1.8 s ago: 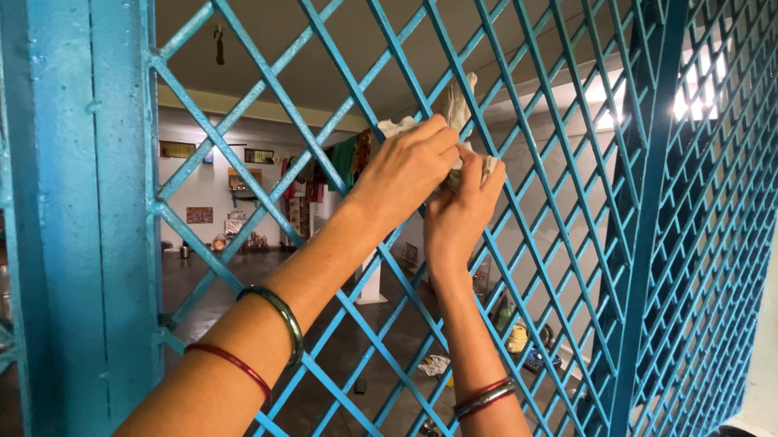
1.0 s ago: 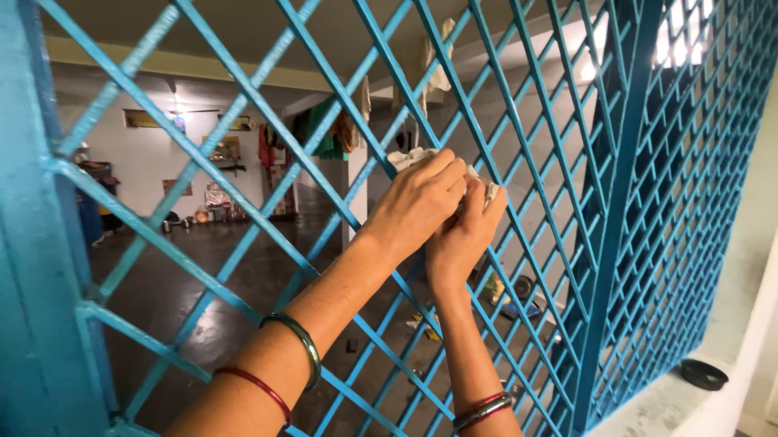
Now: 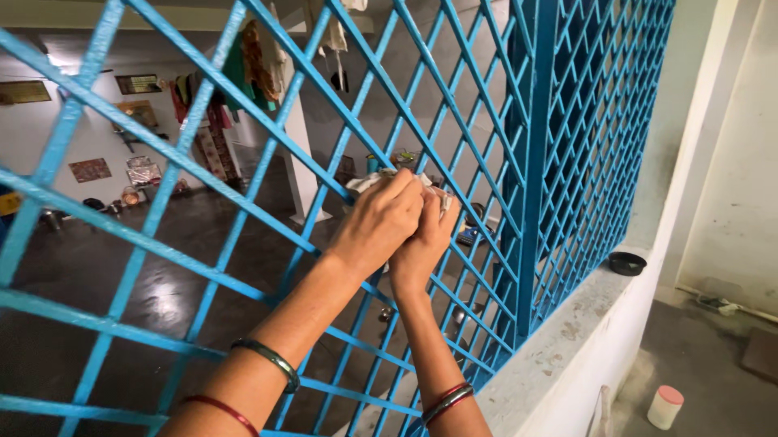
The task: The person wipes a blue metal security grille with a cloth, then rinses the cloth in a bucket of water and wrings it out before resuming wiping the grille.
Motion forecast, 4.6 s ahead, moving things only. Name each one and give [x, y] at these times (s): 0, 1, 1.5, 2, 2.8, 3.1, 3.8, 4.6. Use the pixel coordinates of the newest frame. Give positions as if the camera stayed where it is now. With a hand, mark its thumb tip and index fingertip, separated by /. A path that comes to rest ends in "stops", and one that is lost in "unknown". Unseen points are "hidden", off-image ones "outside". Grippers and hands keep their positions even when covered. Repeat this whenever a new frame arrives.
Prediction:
off-white cleaning cloth: [407, 186] [471, 258] [494, 285] [500, 301] [506, 330] [506, 335] [454, 250] [274, 110]
left hand: [405, 206]/[414, 192] [461, 278]/[468, 271] [486, 298]/[494, 290] [508, 316]/[510, 307] [523, 343]/[523, 335] [519, 352]/[521, 345] [450, 262]/[456, 234] [231, 99]/[244, 70]
right hand: [407, 203]/[420, 184] [470, 271]/[473, 260] [503, 288]/[493, 282] [503, 306]/[509, 300] [504, 339]/[514, 335] [504, 344]/[513, 342] [444, 260]/[453, 249] [287, 137]/[288, 72]

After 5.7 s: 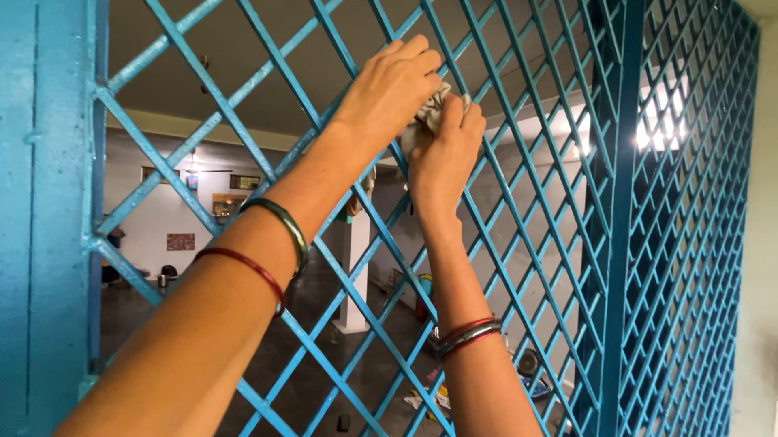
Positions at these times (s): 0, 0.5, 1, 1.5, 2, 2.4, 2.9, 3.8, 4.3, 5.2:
off-white cleaning cloth: [430, 112] [480, 209] [513, 249] [524, 306] [545, 334] [557, 358] [587, 419] [588, 405] [492, 218] [495, 219]
left hand: [421, 91]/[428, 90] [472, 192]/[470, 194] [500, 236]/[501, 239] [513, 299]/[512, 299] [534, 335]/[531, 332] [543, 363]/[544, 360] [577, 421]/[572, 419] [579, 392]/[574, 385] [474, 229]/[449, 185] [455, 237]/[444, 195]
right hand: [429, 133]/[443, 100] [476, 222]/[486, 197] [504, 265]/[515, 244] [512, 324]/[525, 299] [525, 345]/[541, 329] [531, 366]/[554, 355] [567, 422]/[572, 412] [573, 418]/[595, 393] [500, 239]/[498, 212] [499, 248]/[519, 219]

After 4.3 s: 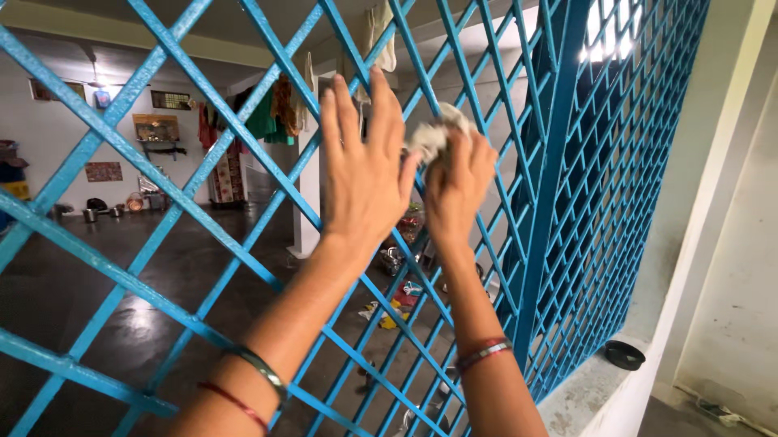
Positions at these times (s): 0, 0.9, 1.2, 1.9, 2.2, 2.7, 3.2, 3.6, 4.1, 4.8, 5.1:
off-white cleaning cloth: [438, 136] [442, 138] [488, 177] [519, 232] [474, 110] [514, 287] [199, 124] [358, 300] outside [113, 387] outside
left hand: [417, 148]/[385, 94] [396, 160]/[380, 108] [398, 159]/[385, 104] [406, 164]/[393, 114] [407, 161]/[392, 112] [415, 160]/[401, 111] [133, 232]/[98, 169] [127, 271]/[36, 192] outside outside unknown
right hand: [447, 161]/[445, 129] [447, 171]/[468, 137] [471, 164]/[514, 138] [528, 220]/[538, 208] [481, 99]/[491, 62] [489, 289]/[496, 286] [239, 136]/[211, 83] [357, 347]/[341, 315] outside [97, 420]/[36, 385] outside

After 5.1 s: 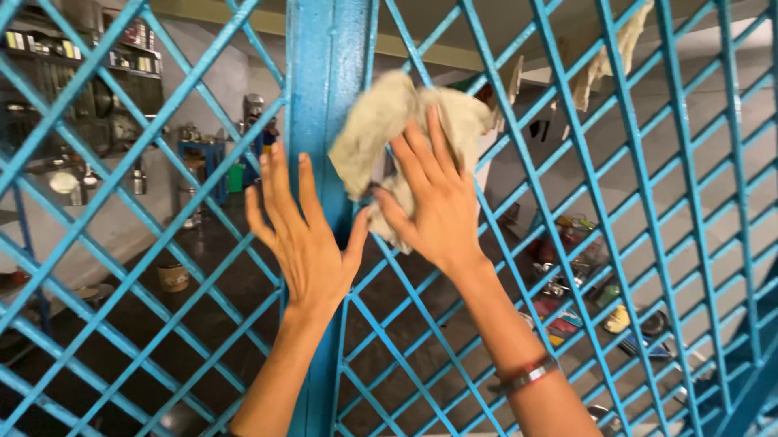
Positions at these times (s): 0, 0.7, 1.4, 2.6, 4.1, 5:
off-white cleaning cloth: [407, 140] [309, 22] [352, 18] [192, 234] [272, 127] [265, 164]
left hand: [356, 206]/[306, 157] [292, 225]/[283, 150] [285, 235]/[262, 183] [191, 229]/[193, 178] [125, 157]/[155, 168] [143, 163]/[160, 171]
right hand: [383, 194]/[401, 138] [310, 116]/[316, 69] [319, 55]/[329, 48] [161, 232]/[150, 147] [196, 137]/[191, 121] [257, 205]/[224, 180]

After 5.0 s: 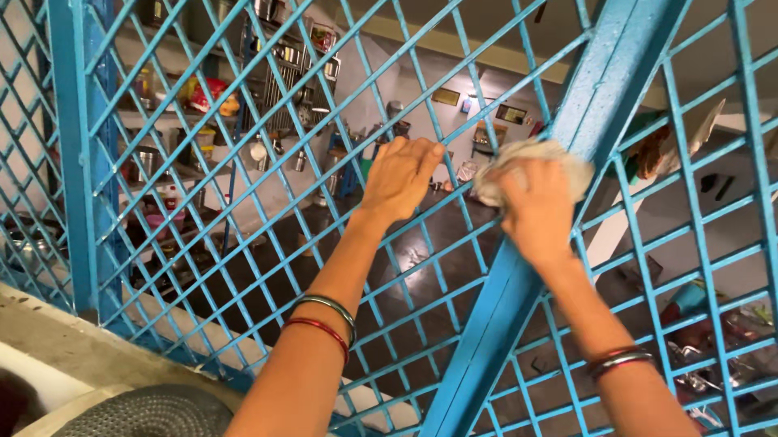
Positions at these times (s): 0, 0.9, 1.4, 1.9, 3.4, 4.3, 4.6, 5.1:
off-white cleaning cloth: [532, 170] [433, 237] [424, 239] [467, 243] [421, 340] [448, 334] [421, 342] [366, 396]
left hand: [440, 149]/[433, 156] [414, 188]/[431, 157] [403, 189]/[424, 162] [405, 191]/[421, 156] [382, 303]/[386, 279] [381, 300]/[385, 285] stops
right hand: [507, 202]/[494, 176] [421, 267]/[418, 235] [414, 254]/[427, 223] [464, 274]/[479, 236] [433, 338]/[438, 337] [439, 341]/[455, 319] [412, 360]/[406, 341] [356, 424]/[345, 404]

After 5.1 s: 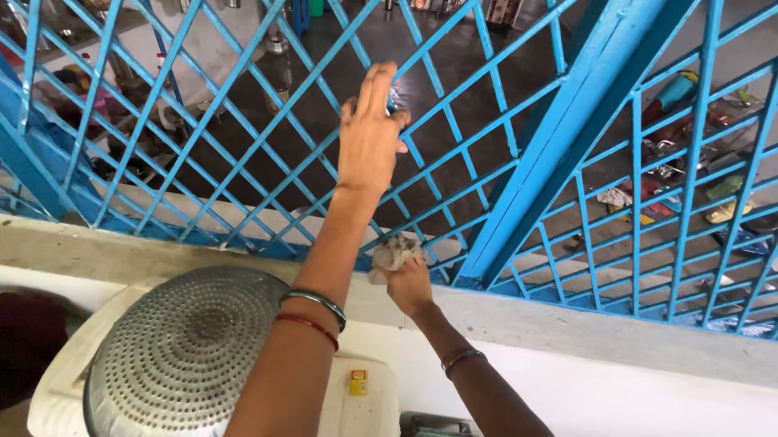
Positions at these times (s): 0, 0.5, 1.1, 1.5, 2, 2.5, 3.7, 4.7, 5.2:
off-white cleaning cloth: [396, 252] [447, 236] [436, 202] [444, 208] [401, 238] [391, 249] [407, 252] [446, 172] [391, 191]
left hand: [402, 142]/[405, 123] [400, 142]/[405, 122] [396, 149]/[398, 131] [386, 149]/[386, 132] [383, 143]/[390, 122] [339, 235]/[366, 186] [321, 215]/[366, 180] [312, 221]/[340, 173] [315, 231]/[321, 188]
right hand: [393, 278]/[377, 264] [429, 258]/[431, 234] [418, 229]/[429, 203] [449, 230]/[453, 206] [414, 261]/[405, 252] [369, 282]/[363, 271] [398, 272]/[403, 252] [427, 185]/[432, 154] [382, 214]/[368, 189]

